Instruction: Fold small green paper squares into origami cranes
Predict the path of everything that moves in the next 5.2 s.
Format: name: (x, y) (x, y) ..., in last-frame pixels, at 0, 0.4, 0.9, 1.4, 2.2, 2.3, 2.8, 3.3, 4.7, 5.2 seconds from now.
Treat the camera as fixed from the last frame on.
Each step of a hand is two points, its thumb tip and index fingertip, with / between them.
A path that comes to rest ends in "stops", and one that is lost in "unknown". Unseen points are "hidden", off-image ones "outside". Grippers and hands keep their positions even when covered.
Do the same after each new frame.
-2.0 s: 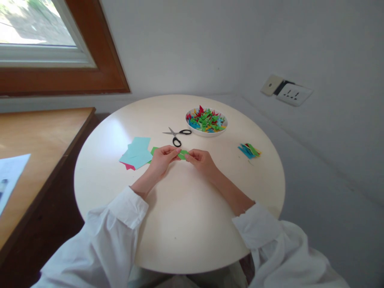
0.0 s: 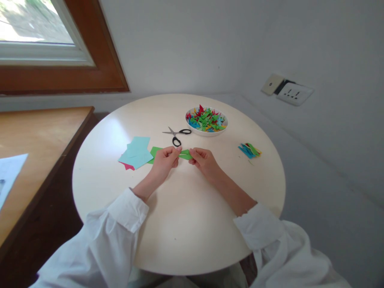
left hand: (183, 147)/(173, 161) (186, 150)/(183, 146) (185, 152)/(183, 152) (186, 153)/(185, 153) (184, 155)/(184, 156) (184, 155)/(183, 155) (184, 155)/(183, 156) (183, 155)/(180, 156) (186, 153)/(180, 148) (182, 152)/(178, 156)
right hand: (189, 149)/(193, 161) (189, 150)/(194, 162) (186, 155)/(187, 148) (186, 155)/(187, 153) (186, 154)/(187, 154) (186, 153)/(187, 154) (186, 154)/(186, 155) (184, 155)/(185, 155) (188, 151)/(195, 144) (184, 153)/(188, 147)

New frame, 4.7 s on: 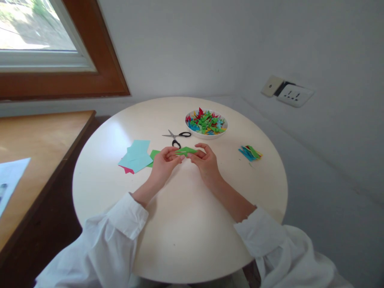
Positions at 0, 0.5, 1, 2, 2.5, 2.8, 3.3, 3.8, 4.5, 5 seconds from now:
left hand: (186, 157)/(179, 151) (182, 155)/(178, 160) (184, 154)/(180, 161) (184, 155)/(183, 158) (185, 154)/(180, 151) (187, 157)/(182, 154) (188, 155)/(184, 155) (187, 157)/(183, 156) stops
right hand: (188, 155)/(195, 147) (184, 156)/(188, 151) (187, 155)/(188, 156) (184, 157)/(186, 161) (185, 159)/(189, 155) (184, 159)/(187, 155) (184, 160)/(185, 160) stops

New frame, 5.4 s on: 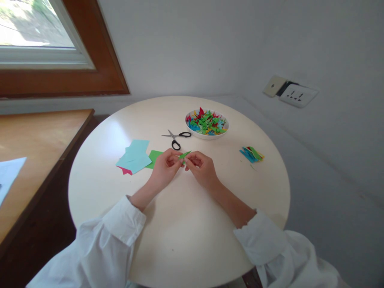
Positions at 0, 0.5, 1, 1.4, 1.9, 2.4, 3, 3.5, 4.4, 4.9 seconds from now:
right hand: (184, 160)/(187, 160) (185, 159)/(195, 152) (181, 161)/(184, 154) (185, 159)/(187, 157) (186, 163)/(185, 162) (185, 163)/(184, 162) (186, 159)/(190, 152) (184, 161)/(187, 159) (187, 159)/(189, 151) (185, 165)/(184, 163)

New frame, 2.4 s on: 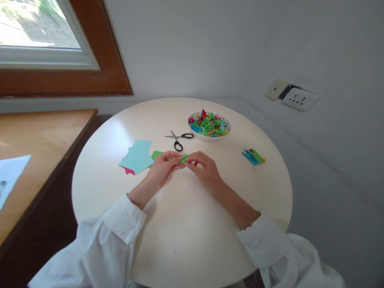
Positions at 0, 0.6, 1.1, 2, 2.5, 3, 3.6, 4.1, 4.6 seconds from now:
left hand: (184, 158)/(181, 157) (186, 159)/(181, 156) (188, 160)/(185, 157) (186, 158)/(185, 161) (187, 160)/(186, 162) stops
right hand: (186, 164)/(185, 163) (187, 159)/(191, 152) (185, 161)/(188, 160) (188, 160)/(190, 151) (186, 166)/(185, 164) stops

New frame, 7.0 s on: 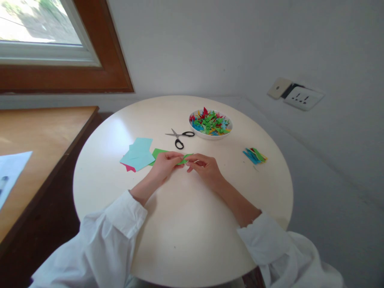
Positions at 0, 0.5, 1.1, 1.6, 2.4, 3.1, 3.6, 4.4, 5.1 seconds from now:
left hand: (187, 159)/(187, 158) (190, 160)/(187, 160) (190, 160)/(188, 160) (190, 161)/(189, 159) (190, 162)/(187, 159) (192, 164)/(191, 161) (191, 164)/(192, 168) (191, 163)/(191, 167) (188, 158)/(188, 159)
right hand: (186, 164)/(185, 161) (187, 163)/(187, 164) (186, 160)/(187, 162) (187, 161)/(187, 162) (188, 161)/(195, 155) (189, 155)/(196, 167) (191, 154)/(195, 168) (193, 151)/(197, 167) (187, 159)/(190, 160)

